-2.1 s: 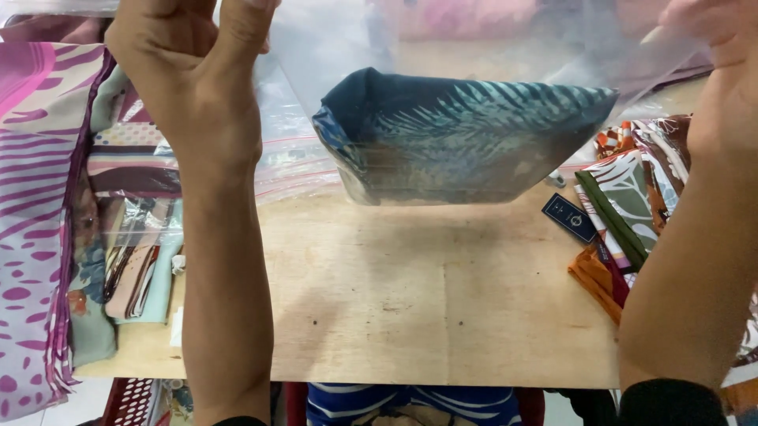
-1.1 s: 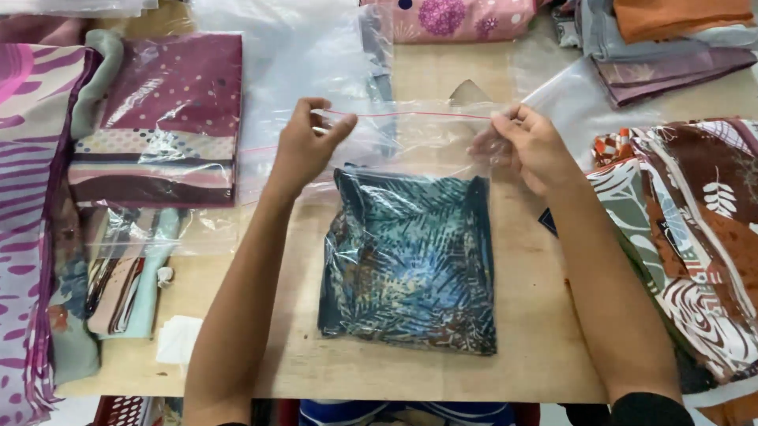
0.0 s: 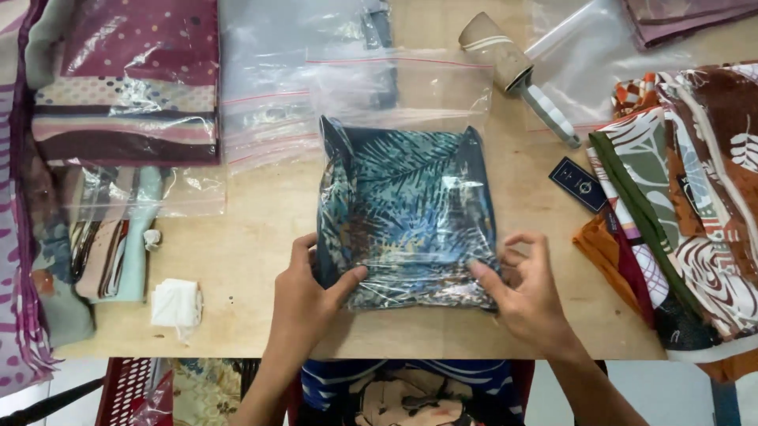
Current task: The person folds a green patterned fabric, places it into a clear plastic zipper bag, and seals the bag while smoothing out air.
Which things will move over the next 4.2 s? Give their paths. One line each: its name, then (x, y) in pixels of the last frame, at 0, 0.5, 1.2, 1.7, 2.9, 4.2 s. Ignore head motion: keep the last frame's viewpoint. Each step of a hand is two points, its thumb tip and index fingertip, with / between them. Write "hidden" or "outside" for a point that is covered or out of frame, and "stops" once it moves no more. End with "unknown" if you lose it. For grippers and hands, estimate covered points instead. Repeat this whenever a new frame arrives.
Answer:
clear zipper bag with green patterned fabric: (406, 201) (401, 212) (405, 235) (406, 239) (415, 222) (518, 118)
left hand: (364, 271)/(324, 240) (363, 266)/(319, 230) (303, 219)/(273, 168) (388, 259)/(352, 191) (475, 84)/(466, 81) (539, 14)/(521, 71)
right hand: (475, 266)/(502, 245) (459, 253)/(485, 240) (466, 192)/(492, 136) (443, 210)/(467, 152) (489, 79)/(506, 66) (573, 80)/(534, 86)

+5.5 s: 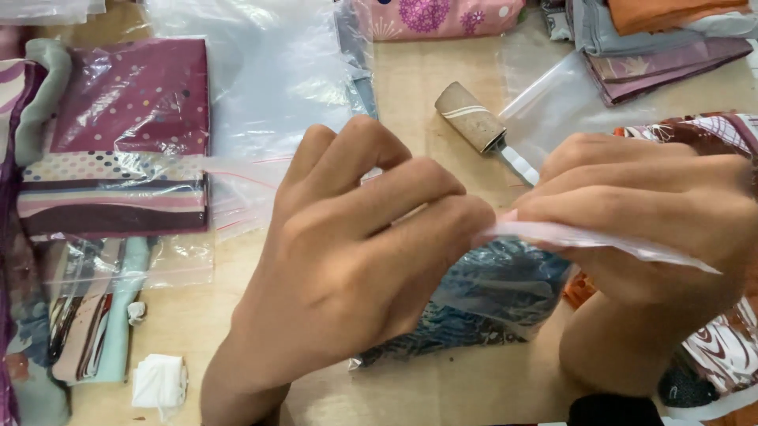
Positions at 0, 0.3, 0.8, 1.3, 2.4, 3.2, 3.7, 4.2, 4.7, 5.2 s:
clear zipper bag with green patterned fabric: (480, 284) (457, 269) (452, 253) (458, 251) (468, 248) (460, 251) (467, 247) (466, 247) (461, 246) (455, 244)
left hand: (491, 212)/(465, 225) (479, 170)/(471, 173) (444, 150)/(408, 166) (462, 152)/(442, 146) (468, 147)/(438, 153) (433, 158)/(422, 190) (429, 164)/(411, 170) (420, 158)/(406, 166) (444, 178)/(421, 153) (406, 129)/(385, 140)
right hand: (522, 225)/(509, 212) (516, 198)/(501, 164) (501, 150)/(497, 136) (485, 158)/(495, 134) (502, 142)/(545, 80) (491, 194)/(493, 172) (494, 179)/(508, 170) (485, 157)/(507, 158) (457, 157)/(468, 154) (479, 149)/(491, 141)

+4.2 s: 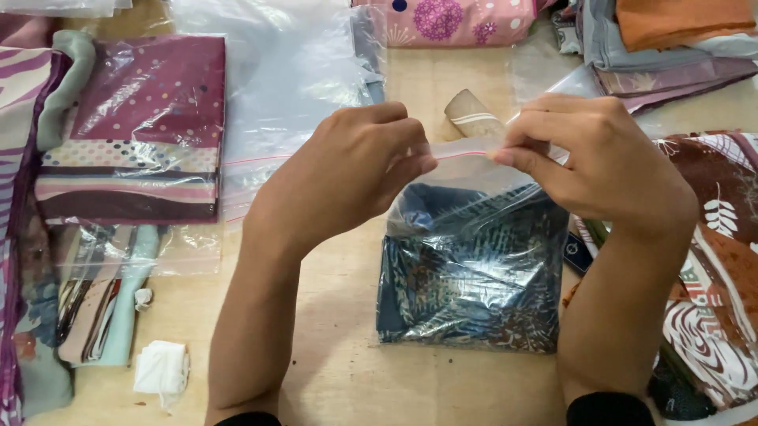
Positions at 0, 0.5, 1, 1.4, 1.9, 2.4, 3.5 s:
clear zipper bag with green patterned fabric: (471, 246) (466, 245) (461, 243) (455, 245) (447, 243) (434, 224) (354, 221)
left hand: (430, 158)/(415, 166) (453, 178)/(431, 153) (418, 129)/(397, 139) (437, 148)/(405, 163) (436, 154)/(397, 170) (305, 122)/(282, 110) (211, 212)/(154, 201)
right hand: (492, 159)/(514, 161) (466, 158)/(476, 157) (487, 151)/(499, 144) (469, 175)/(468, 136) (459, 165)/(468, 136) (563, 61)/(562, 69) (396, 194)/(396, 191)

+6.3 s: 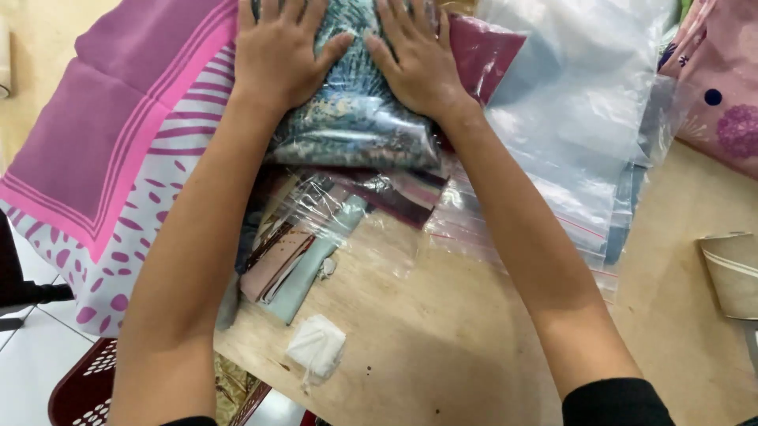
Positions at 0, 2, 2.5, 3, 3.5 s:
clear zipper bag with green patterned fabric: (349, 80) (345, 75) (326, 85) (330, 73) (334, 80)
left hand: (351, 35)/outside outside outside (364, 8)/outside unknown
right hand: (368, 42)/outside (424, 8)/outside (387, 10)/outside (363, 15)/outside (390, 82)/(412, 34)

